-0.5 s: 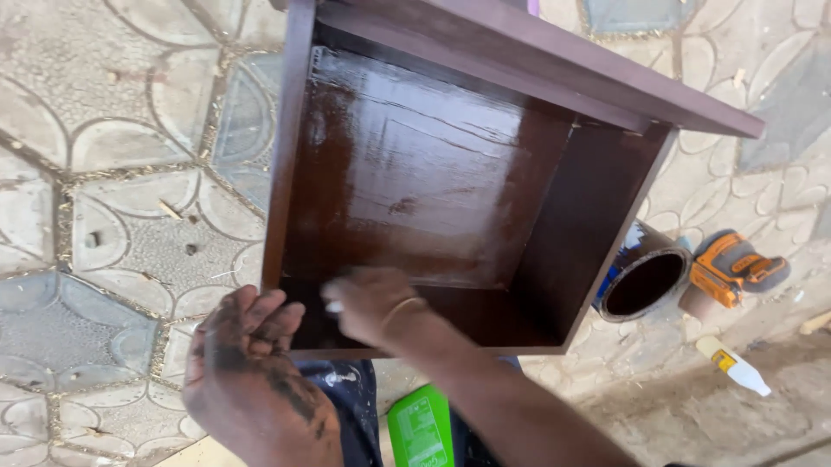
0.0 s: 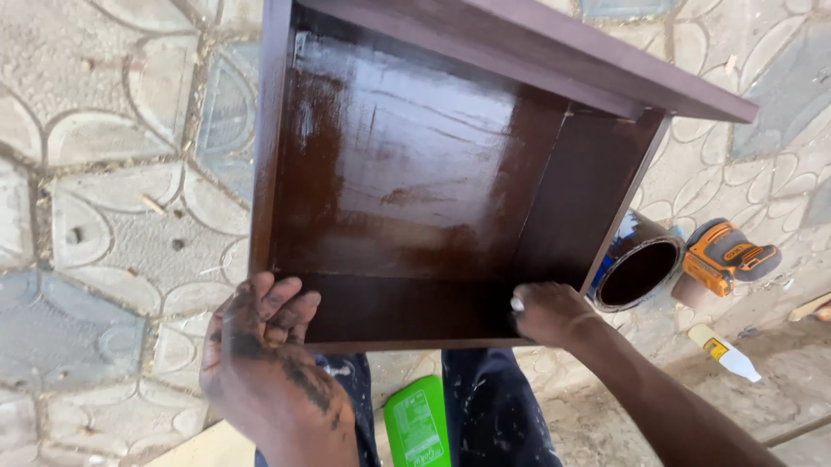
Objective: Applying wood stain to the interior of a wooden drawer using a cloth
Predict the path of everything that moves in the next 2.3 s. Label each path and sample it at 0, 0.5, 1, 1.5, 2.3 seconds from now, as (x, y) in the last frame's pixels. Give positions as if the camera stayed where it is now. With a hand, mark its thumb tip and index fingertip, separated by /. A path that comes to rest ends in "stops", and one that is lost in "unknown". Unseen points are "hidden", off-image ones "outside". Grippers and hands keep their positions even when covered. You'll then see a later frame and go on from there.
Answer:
small stained white cloth: (517, 306) (497, 289) (328, 302) (301, 320) (510, 292)
left hand: (235, 296)/(250, 283) (182, 306)/(191, 295) (101, 323)/(109, 310) (136, 316)/(145, 305) (236, 299)/(246, 287)
right hand: (519, 317)/(529, 314) (502, 300)/(500, 300) (335, 316)/(333, 298) (309, 330)/(306, 320) (535, 317)/(533, 319)

